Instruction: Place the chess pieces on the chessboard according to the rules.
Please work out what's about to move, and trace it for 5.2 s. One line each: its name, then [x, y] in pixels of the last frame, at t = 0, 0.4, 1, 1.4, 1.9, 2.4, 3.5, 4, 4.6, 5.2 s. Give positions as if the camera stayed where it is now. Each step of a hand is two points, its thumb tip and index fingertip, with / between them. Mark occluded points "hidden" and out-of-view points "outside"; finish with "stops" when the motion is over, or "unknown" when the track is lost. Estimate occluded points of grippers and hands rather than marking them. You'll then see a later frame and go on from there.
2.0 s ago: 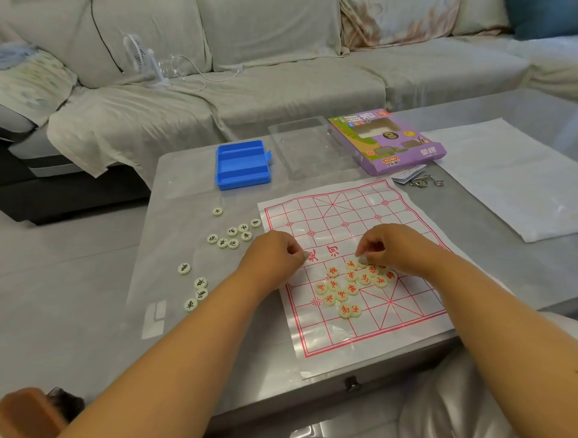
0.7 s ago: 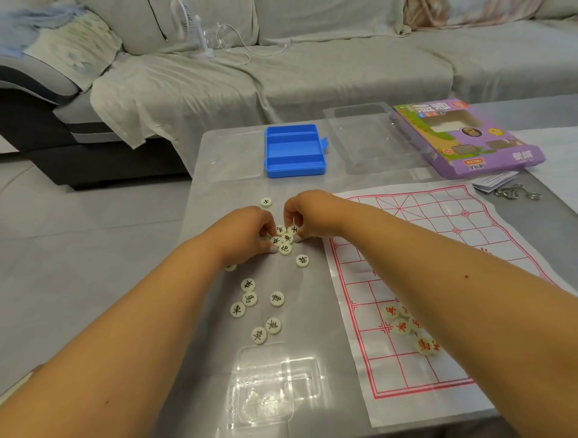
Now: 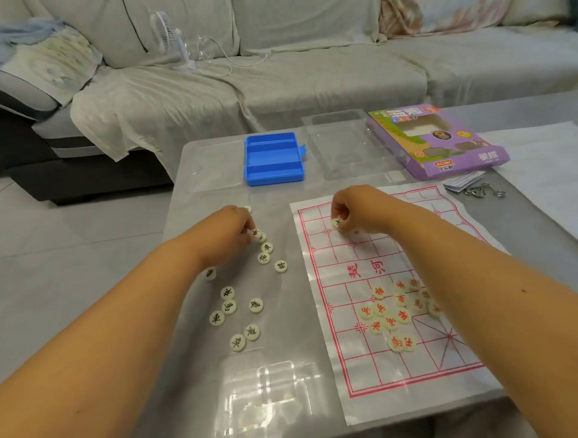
round black advisor piece: [337, 222] [381, 223] stops
round black-lettered chess piece: [261, 238] [296, 237] [351, 235] stops
round black-lettered chess piece: [256, 233] [362, 227] [362, 236] stops
round black-lettered chess piece: [266, 247] [266, 247] [266, 247] [272, 243] [272, 247] [273, 246] [376, 236] [375, 234] stops
round black-lettered chess piece: [264, 257] [264, 257] [266, 256] [266, 252] [264, 252] [265, 249] [323, 235] [344, 241] stops
round black-lettered chess piece: [259, 241] [259, 241] [264, 236] [256, 247] hidden hidden hidden hidden [335, 248] [335, 248]
round black-lettered chess piece: [281, 266] [281, 265] [281, 265] hidden hidden hidden hidden hidden [387, 236] [387, 236]
round black-lettered chess piece: [228, 293] [228, 293] [228, 293] [228, 293] [228, 293] [228, 293] [228, 293] [228, 293] [228, 293] [207, 298]
round black-lettered chess piece: [256, 305] [256, 305] [256, 305] [256, 305] [256, 305] [256, 305] [256, 305] [256, 305] [250, 293] [240, 288]
left hand: [254, 234]/[253, 229] [362, 230]/[356, 218] [266, 269]/[276, 242] [268, 258]/[264, 237] [270, 257]/[260, 247] [268, 254]/[260, 243] [323, 234]/[316, 227] [285, 219]/[281, 219] [215, 291]/[216, 281] [209, 301]/[211, 293]
right hand: [338, 227]/[331, 218] [381, 229]/[376, 220] [279, 272]/[280, 245] [267, 256]/[268, 227] [272, 248]/[266, 231] [276, 248]/[266, 232] [373, 244]/[365, 229] [346, 231]/[342, 215] [243, 306]/[237, 285] [240, 294]/[232, 277]

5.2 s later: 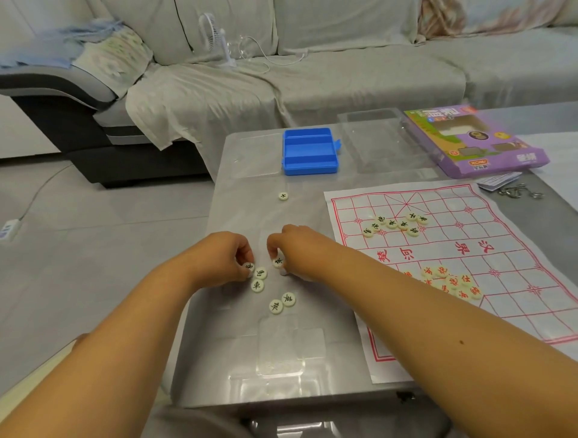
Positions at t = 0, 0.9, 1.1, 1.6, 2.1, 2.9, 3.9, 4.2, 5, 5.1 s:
round black-lettered chess piece: [249, 267] [380, 233] [387, 233] [408, 230] stops
round black horse piece: [261, 273] hidden hidden hidden [284, 272] hidden [385, 224] [364, 225] stops
round black-lettered chess piece: [257, 285] hidden hidden hidden [279, 284] [278, 272] [374, 218] [350, 228] stops
round black-lettered chess piece: [278, 262] [399, 230] [404, 231] [422, 235] stops
round black-lettered chess piece: [289, 299] [289, 299] [289, 299] [288, 298] [294, 275] hidden hidden [431, 230] stops
round black-lettered chess piece: [276, 306] [276, 306] [276, 306] [277, 305] [286, 288] [300, 262] [437, 227] [404, 230] stops
left hand: [251, 271]/[252, 264] [377, 238]/[370, 229] [346, 219]/[340, 214] [272, 317]/[267, 276] [284, 292]/[274, 275] [280, 270]/[271, 263] [359, 222]/[345, 214] [320, 193]/[312, 191] [377, 206]/[373, 206] [376, 203]/[367, 188]
right hand: [277, 267]/[271, 252] [394, 238]/[391, 223] [375, 232]/[376, 218] [278, 319]/[274, 281] [283, 282]/[279, 256] [305, 258]/[295, 249] [425, 234]/[424, 220] [425, 218]/[434, 204] [438, 221]/[444, 208] [439, 220]/[448, 205]

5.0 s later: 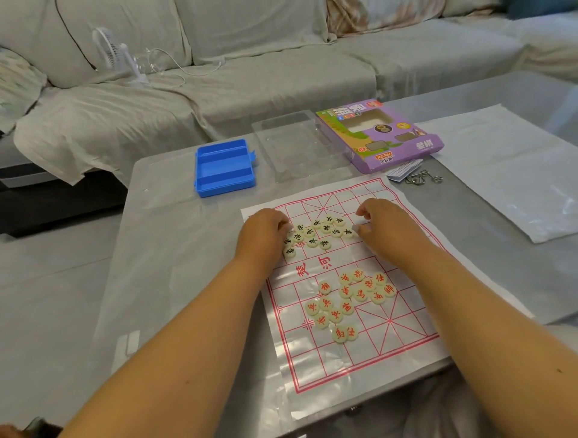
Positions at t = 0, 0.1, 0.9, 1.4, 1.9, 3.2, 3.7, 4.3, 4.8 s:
paper chessboard with red grid: [350, 264] [350, 263] [315, 278] [322, 275] [325, 270] stops
round black-lettered chess piece: [326, 228] [326, 228] [326, 228] [326, 228] [326, 228] [326, 228] [296, 238] [294, 200] [294, 202]
round black-lettered chess piece: [348, 233] [348, 233] [348, 233] [348, 233] [348, 233] [326, 237] stops
left hand: [290, 218]/[289, 217] [288, 216]/[279, 201] [268, 278]/[236, 233] [294, 277]/[261, 232] [282, 258]/[257, 222] [272, 259]/[258, 240] [267, 262]/[255, 233] stops
right hand: [351, 223]/[356, 208] [351, 222]/[359, 204] [313, 236]/[327, 217] [315, 250]/[317, 218] [322, 242]/[323, 219] [315, 240]/[315, 221] [299, 238]/[302, 226] [293, 204]/[296, 197] [305, 208]/[307, 202]

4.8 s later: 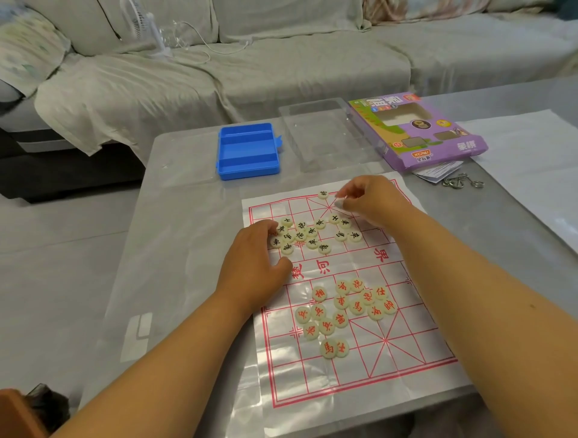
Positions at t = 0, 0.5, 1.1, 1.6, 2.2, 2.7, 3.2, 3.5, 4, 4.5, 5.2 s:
round black-lettered chess piece: [345, 223] hidden hidden hidden [341, 221] [340, 189] stops
round black-lettered chess piece: [286, 248] [286, 248] [286, 248] [286, 248] [286, 248] [286, 248] [286, 248] [286, 248] [286, 248] [293, 243] [305, 195]
round black-lettered chess piece: [324, 248] [324, 248] [324, 248] [325, 248] [323, 226] stops
left hand: [291, 255]/[278, 222] [289, 253]/[278, 223] [278, 242]/[277, 229] [281, 242]/[278, 232] [281, 242]/[277, 232] [280, 242]/[278, 232] [279, 248]/[272, 223] [282, 244]/[270, 229] [275, 240]/[271, 227] [265, 234]/[266, 214] [274, 216]/[269, 203]
right hand: [334, 201]/[336, 196] [332, 218]/[333, 208] [351, 234]/[346, 221] [325, 249]/[327, 226] [337, 224]/[333, 209] [335, 190]/[338, 182] [304, 229]/[300, 218] [307, 242]/[301, 223] [308, 247]/[304, 231] [287, 246]/[289, 232] [301, 196]/[305, 187]

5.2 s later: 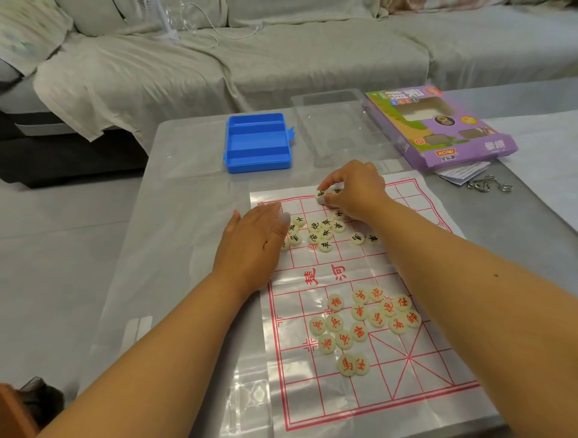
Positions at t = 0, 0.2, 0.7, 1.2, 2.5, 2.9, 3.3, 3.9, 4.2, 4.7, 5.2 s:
round black advisor piece: [299, 221] [299, 221] [300, 221] [309, 193] [298, 198] stops
round black advisor piece: [339, 214] [339, 214] [339, 214] [339, 214] [375, 185] stops
round black-lettered chess piece: [358, 238] [358, 238] [358, 238] [358, 238] [358, 238] [358, 238] [358, 238] [372, 210] [398, 181] [395, 183] [392, 184]
left hand: [288, 216]/[281, 200] [280, 211]/[279, 200] [265, 203]/[271, 205] [263, 202]/[275, 211] [266, 203]/[276, 215] [267, 204]/[274, 210] [266, 202]/[278, 213] stops
right hand: [314, 194]/[318, 184] [316, 190]/[319, 177] [292, 223]/[291, 209] [302, 192]/[306, 180] [369, 189]/[371, 181] [370, 188]/[374, 180] [374, 181]/[376, 168] [369, 211]/[371, 206] [395, 181]/[401, 176] [386, 193]/[389, 183] [370, 245]/[365, 228]

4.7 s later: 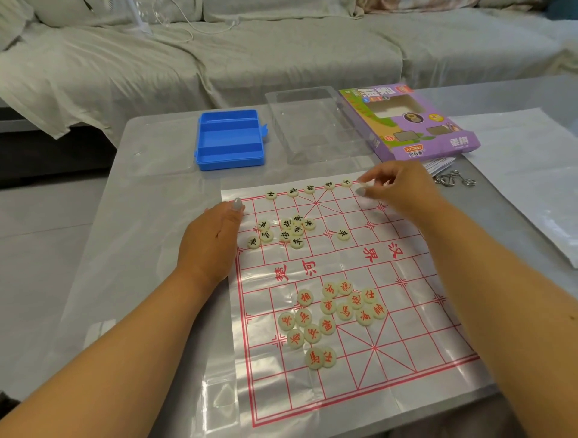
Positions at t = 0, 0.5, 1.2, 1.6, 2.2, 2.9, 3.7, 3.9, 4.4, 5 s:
round black horse piece: [266, 237] [266, 237] [266, 237] [266, 237] [266, 237] [266, 236] [254, 193] [247, 198] stops
round black-lettered chess piece: [309, 224] [309, 224] [310, 224] [388, 178] [379, 176] stops
left hand: [234, 199]/[247, 212] [235, 199]/[246, 213] [234, 199]/[247, 210] [234, 198]/[248, 209] [233, 197]/[247, 211] [212, 189]/[226, 194] [208, 188]/[214, 191] stops
right hand: [355, 189]/[359, 179] [340, 240]/[336, 223] [304, 228]/[307, 211] [379, 176]/[388, 172] [371, 170]/[381, 162] [254, 245]/[250, 225] [241, 197]/[248, 185] [237, 200]/[244, 190] [246, 234]/[241, 215] [234, 252]/[238, 228]

